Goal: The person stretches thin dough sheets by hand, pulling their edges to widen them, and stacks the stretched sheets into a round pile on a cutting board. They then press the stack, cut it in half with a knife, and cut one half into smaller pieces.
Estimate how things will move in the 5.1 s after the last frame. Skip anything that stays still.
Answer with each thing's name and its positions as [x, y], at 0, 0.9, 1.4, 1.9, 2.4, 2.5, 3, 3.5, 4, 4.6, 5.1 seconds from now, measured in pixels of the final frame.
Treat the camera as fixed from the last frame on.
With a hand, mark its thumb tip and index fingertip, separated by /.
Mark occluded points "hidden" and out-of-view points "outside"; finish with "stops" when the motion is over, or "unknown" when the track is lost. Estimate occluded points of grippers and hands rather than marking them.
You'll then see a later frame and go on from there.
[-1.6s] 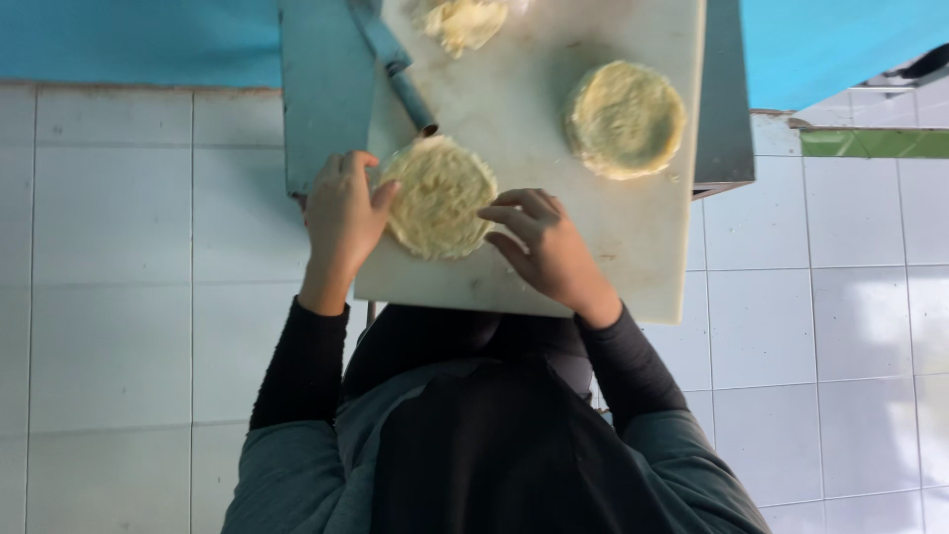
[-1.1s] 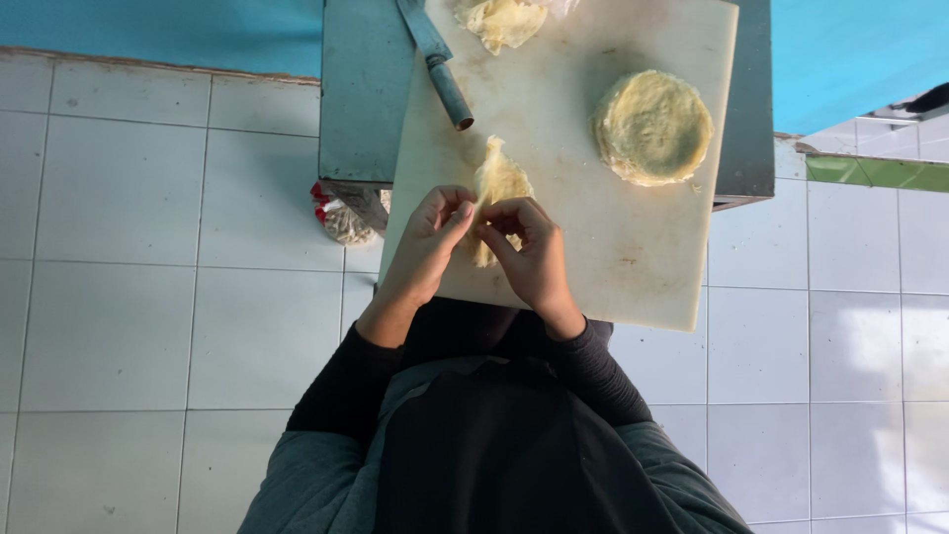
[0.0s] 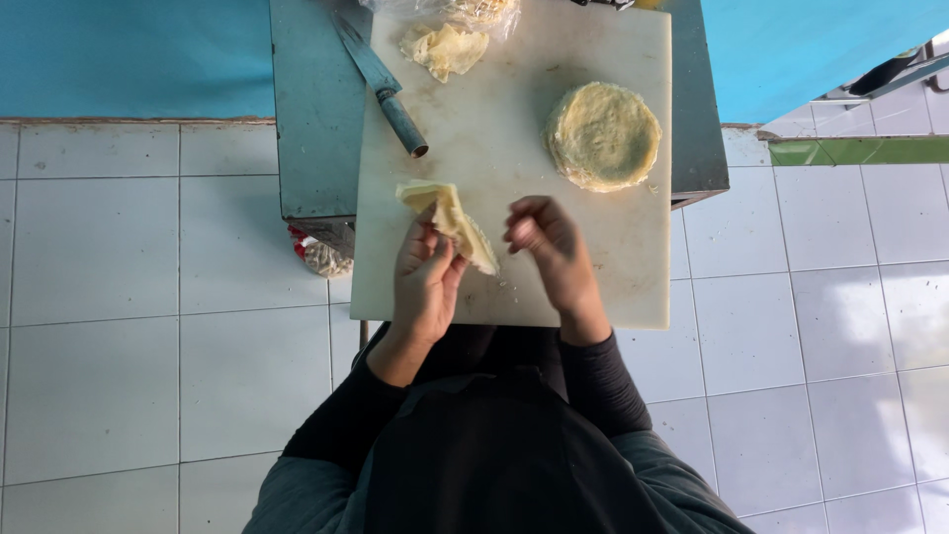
thin dough sheet: [452, 223] [456, 219] [467, 215] [486, 216] [494, 229] [498, 230] [510, 216] [462, 204] [402, 195] stops
thin dough sheet: hidden hidden hidden hidden hidden hidden hidden [547, 215] [572, 268] [668, 86] [606, 130]
left hand: [444, 237]/[441, 200] [469, 231]/[464, 206] [470, 232]/[471, 204] [463, 211]/[459, 204] [464, 225]/[471, 200] [498, 239]/[497, 215] [497, 239]/[502, 209] [425, 211]/[428, 202] [555, 275]/[541, 199] [623, 84]/[618, 82] [551, 144]/[558, 151]
right hand: [519, 225]/[515, 212] [482, 247]/[485, 229] [486, 241]/[484, 235] [522, 219]/[511, 214] [523, 218]/[512, 195] [519, 222]/[504, 206] [535, 218]/[531, 185] [587, 187]/[585, 182] [580, 240]/[578, 225] [693, 118]/[699, 113] [637, 182]/[618, 174]

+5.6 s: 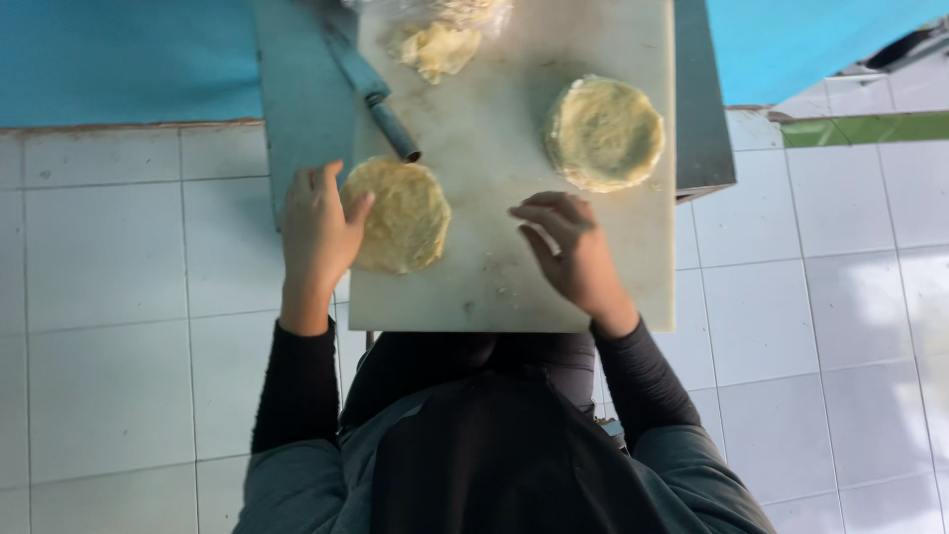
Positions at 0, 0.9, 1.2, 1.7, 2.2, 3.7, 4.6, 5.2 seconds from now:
thin dough sheet: [394, 215] [430, 236] [478, 243] [513, 247] [523, 236] [530, 233] [563, 231] [543, 241]
left hand: [368, 193]/[338, 162] [478, 291]/[449, 254] [488, 271]/[483, 251] [516, 255]/[520, 244] [530, 245]/[525, 218] [505, 219]/[511, 207] [511, 211]/[504, 179] [520, 201]/[534, 198]
right hand: [525, 233]/[516, 211] [465, 257]/[463, 252] [502, 252]/[496, 254] [523, 259]/[533, 231] [535, 246]/[527, 234] [578, 208]/[574, 212] [578, 218]/[587, 188] [571, 211]/[572, 189]

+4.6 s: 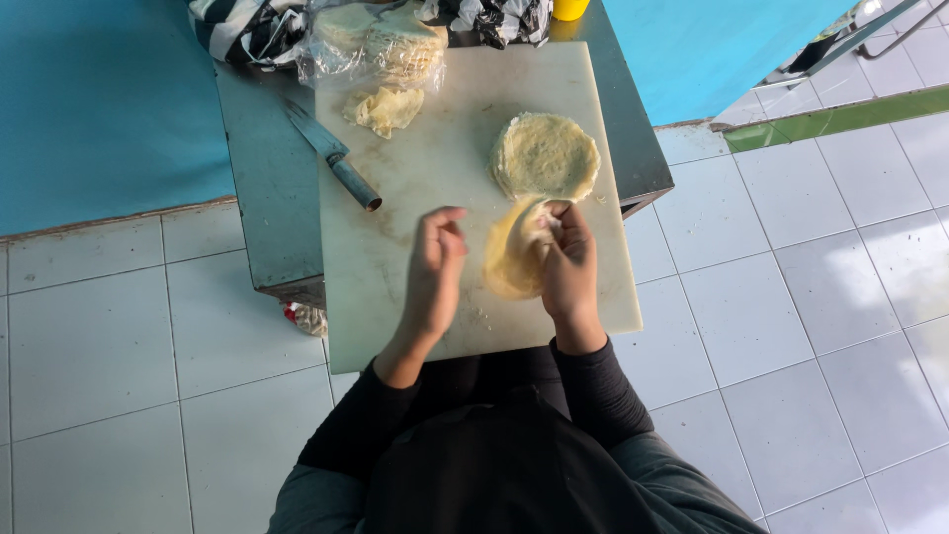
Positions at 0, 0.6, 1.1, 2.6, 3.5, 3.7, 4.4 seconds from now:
thin dough sheet: [517, 249] [501, 261] [496, 248] [489, 244] [573, 153] [563, 117] [541, 138]
thin dough sheet: hidden hidden hidden hidden hidden [444, 123] [490, 206]
left hand: [469, 239]/[458, 211] [477, 229]/[491, 225] [511, 242]/[494, 224] [467, 223]/[472, 221] [541, 139]/[537, 134] [525, 131]/[537, 138] [553, 184]/[569, 150]
right hand: [534, 237]/[534, 209] [522, 230]/[520, 211] [513, 234]/[515, 228] [507, 226]/[506, 219] [616, 148]/[614, 138] [595, 155]/[587, 150] [540, 207]/[544, 157]

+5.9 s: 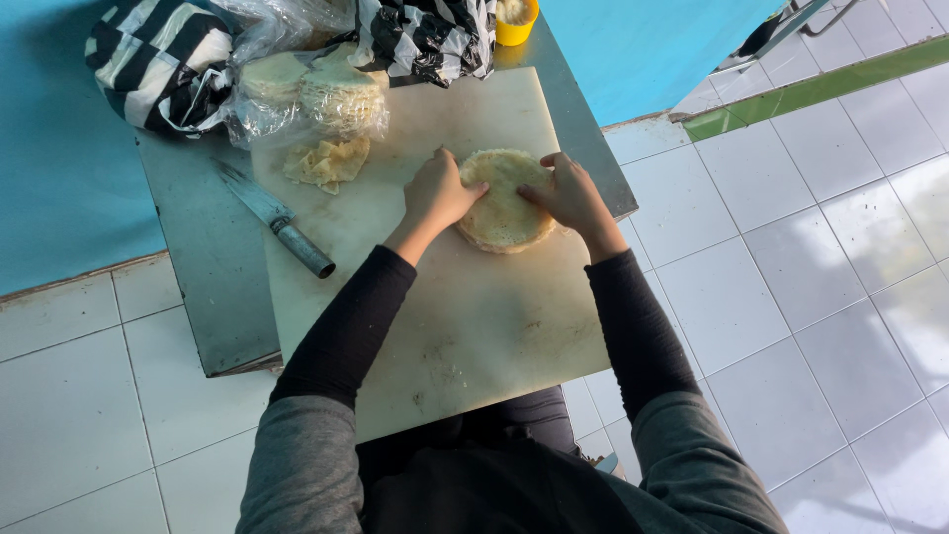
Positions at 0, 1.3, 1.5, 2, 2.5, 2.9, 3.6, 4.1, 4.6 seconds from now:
kitchen knife: [277, 221] [277, 221] [277, 221] [441, 147] [433, 265] [431, 264] [416, 236] [416, 237] [425, 258]
stack of round dough sheets: [504, 200] [428, 252] [442, 236] [429, 248] [433, 248] [432, 249] [431, 242] stops
left hand: [485, 187]/[449, 166] [409, 254]/[361, 226] [410, 256]/[373, 232] [383, 237]/[343, 208] [392, 258]/[461, 213] [381, 269]/[452, 217] [399, 236]/[454, 217] [394, 234]/[454, 216] [389, 242]/[449, 215]
right hand: [516, 189]/[545, 161] [381, 189]/[393, 162] [299, 252]/[307, 191] [469, 178]/[461, 156] [449, 296]/[445, 254] [444, 301]/[443, 256] [434, 276]/[431, 222] [434, 282]/[430, 229] [444, 309]/[441, 257]

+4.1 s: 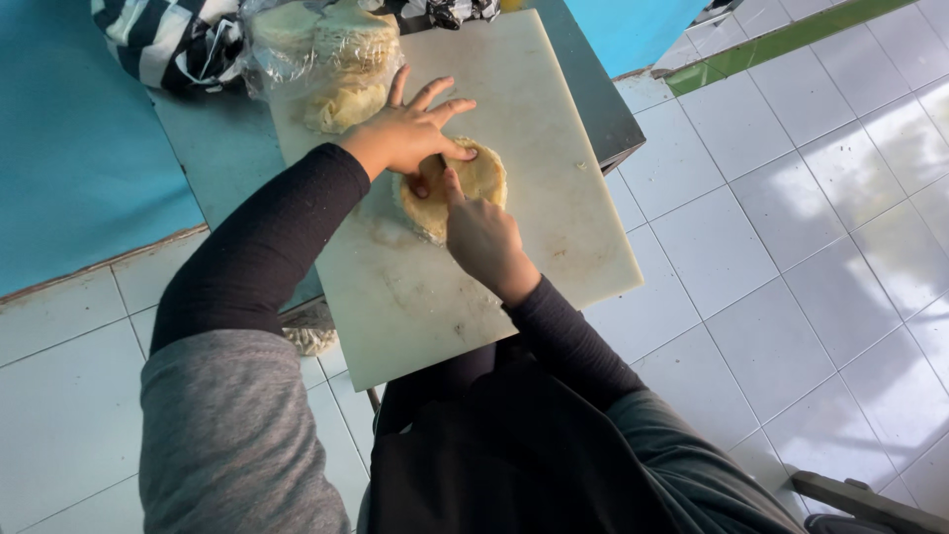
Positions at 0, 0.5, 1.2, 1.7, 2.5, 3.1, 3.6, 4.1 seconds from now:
kitchen knife: [446, 175] [456, 197] [458, 205] [452, 193] [546, 347] [464, 213] [440, 175] [459, 223]
stack of round dough sheets: [451, 188] [449, 191] [447, 181] [445, 178] [447, 186] [454, 180] [459, 169] [455, 181]
left hand: [415, 184]/[473, 161] [411, 193]/[468, 161] [410, 189]/[466, 155] [411, 187]/[470, 153] [416, 188]/[482, 140] [433, 173]/[411, 127] [442, 171]/[419, 126] [435, 167]/[420, 127]
right hand: [463, 223]/[455, 171] [474, 249]/[466, 199] [471, 251]/[464, 200] [460, 240]/[458, 189] [565, 353]/[546, 309] [467, 217]/[463, 179] [445, 198]/[443, 150] [471, 250]/[464, 201]

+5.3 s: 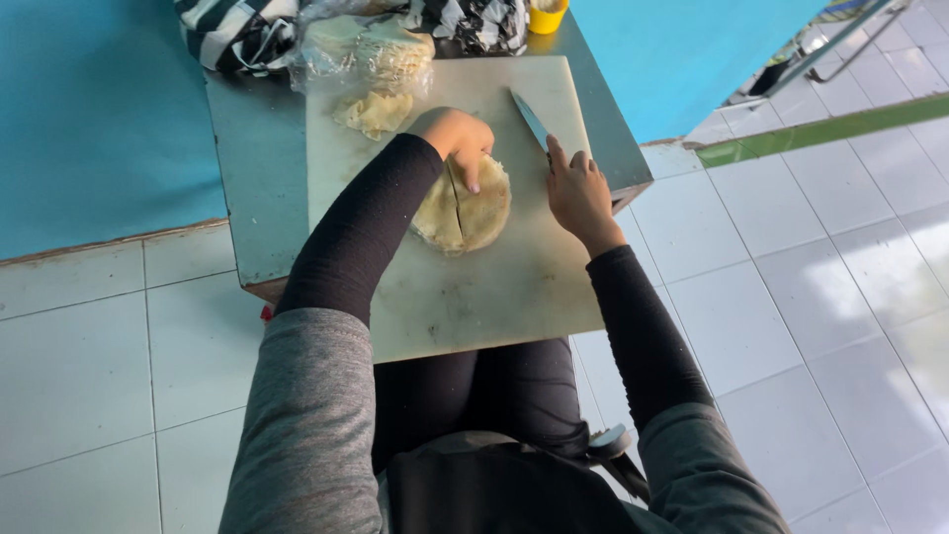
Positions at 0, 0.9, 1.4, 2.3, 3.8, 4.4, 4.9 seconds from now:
kitchen knife: [544, 141] [541, 117] [541, 117] [541, 117] [541, 117] [541, 117] [538, 129]
stack of round dough sheets: [461, 202] [471, 194] [474, 161] [419, 201] [461, 143] [456, 173] [464, 179]
left hand: [476, 203]/[482, 161] [480, 197]/[498, 156] [455, 174]/[431, 166] [431, 213]/[381, 219] [450, 169]/[437, 128] [443, 177]/[415, 168] [472, 153]/[459, 136]
right hand: [547, 175]/[550, 132] [542, 165]/[564, 119] [501, 141]/[485, 138] [416, 182]/[399, 160] [477, 170]/[479, 133] [472, 153]/[482, 153] [547, 171]/[557, 146]

